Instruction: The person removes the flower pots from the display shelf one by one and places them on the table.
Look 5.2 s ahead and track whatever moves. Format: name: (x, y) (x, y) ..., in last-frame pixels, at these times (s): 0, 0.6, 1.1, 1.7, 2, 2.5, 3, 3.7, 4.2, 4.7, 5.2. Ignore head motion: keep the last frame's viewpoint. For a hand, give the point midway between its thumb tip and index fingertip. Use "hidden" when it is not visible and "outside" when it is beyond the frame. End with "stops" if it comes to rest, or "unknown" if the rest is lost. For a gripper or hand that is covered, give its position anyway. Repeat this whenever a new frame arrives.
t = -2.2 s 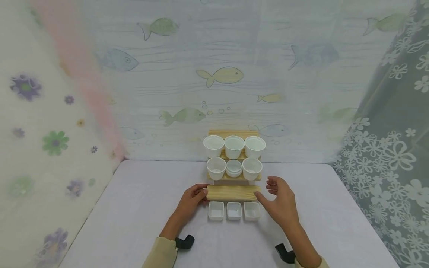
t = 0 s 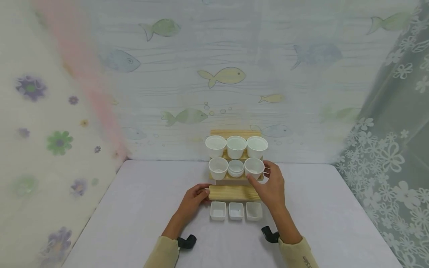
round white flower pot: (254, 168) (254, 168) (255, 169) (260, 171) (262, 174) (265, 177) (268, 181) (271, 189) (274, 196) (274, 200) (271, 204)
right hand: (254, 169) (252, 168) (253, 169) (258, 172) (259, 173) (263, 178) (267, 182) (269, 189) (272, 194) (272, 199) (270, 204)

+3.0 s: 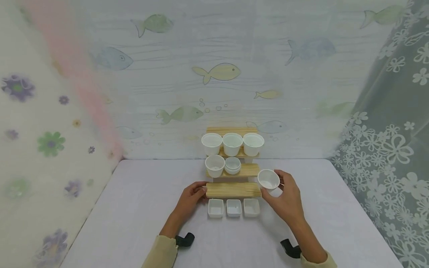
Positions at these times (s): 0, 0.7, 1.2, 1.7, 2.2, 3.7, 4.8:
round white flower pot: (268, 180) (272, 189) (277, 196) (278, 201) (275, 205) (274, 210) (274, 210)
right hand: (267, 181) (270, 188) (273, 194) (273, 198) (270, 203) (269, 194) (259, 183)

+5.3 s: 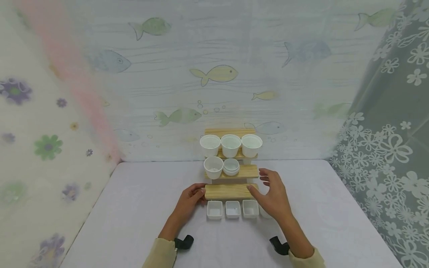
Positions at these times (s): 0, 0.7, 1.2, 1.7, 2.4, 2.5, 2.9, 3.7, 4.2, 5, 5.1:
small round white ribbed pot: (231, 167) (231, 167) (231, 167) (231, 167) (235, 176) (235, 176) (236, 176) (237, 177) (239, 178) (244, 178) (243, 178)
left hand: (204, 187) (204, 188) (204, 188) (206, 192) (208, 199) (208, 199) (208, 199) (208, 199) (208, 199) (207, 195) (207, 195)
right hand: (252, 178) (246, 173) (243, 171) (241, 173) (237, 176) (236, 176) (234, 176) (236, 177) (238, 178) (242, 177) (241, 177)

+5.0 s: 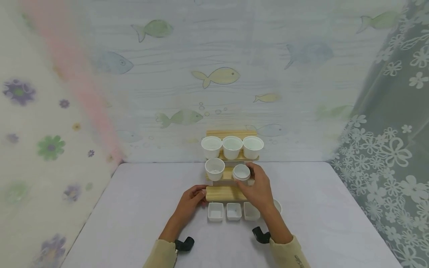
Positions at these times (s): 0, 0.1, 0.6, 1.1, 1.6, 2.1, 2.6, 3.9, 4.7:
small round white ribbed pot: (241, 174) (241, 174) (245, 178) (254, 182) (261, 187) (269, 190) (274, 191) (289, 195) (297, 201)
left hand: (205, 189) (205, 189) (206, 191) (207, 194) (208, 196) (209, 201) stops
right hand: (239, 172) (239, 173) (242, 178) (250, 182) (258, 185) (266, 189) (271, 190) (286, 193) (294, 198)

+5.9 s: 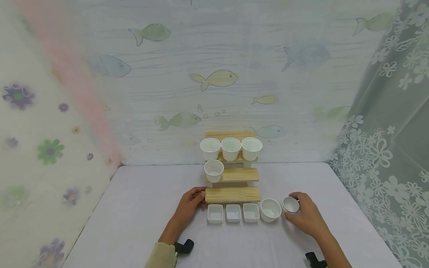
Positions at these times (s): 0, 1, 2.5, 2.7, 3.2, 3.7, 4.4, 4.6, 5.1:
right hand: (285, 205) (284, 209) (272, 191) (270, 189) (264, 185) (257, 181) (248, 179) (245, 178) (238, 177)

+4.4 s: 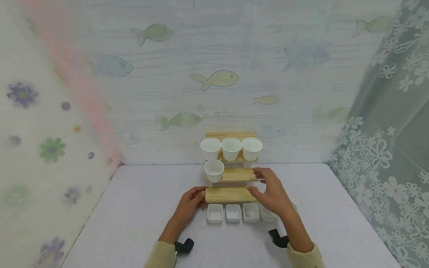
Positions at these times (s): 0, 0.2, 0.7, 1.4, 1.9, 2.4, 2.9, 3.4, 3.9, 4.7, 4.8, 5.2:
round white flower pot: (214, 171) (214, 171) (214, 171) (214, 171) (214, 171) (214, 171) (215, 170) (214, 170) (216, 171) (221, 176) (222, 177) (228, 178)
right hand: (248, 179) (245, 178) (239, 177) (227, 174) (220, 172) (216, 170) (213, 169) (213, 169) (214, 170) (218, 175) (219, 175) (225, 177)

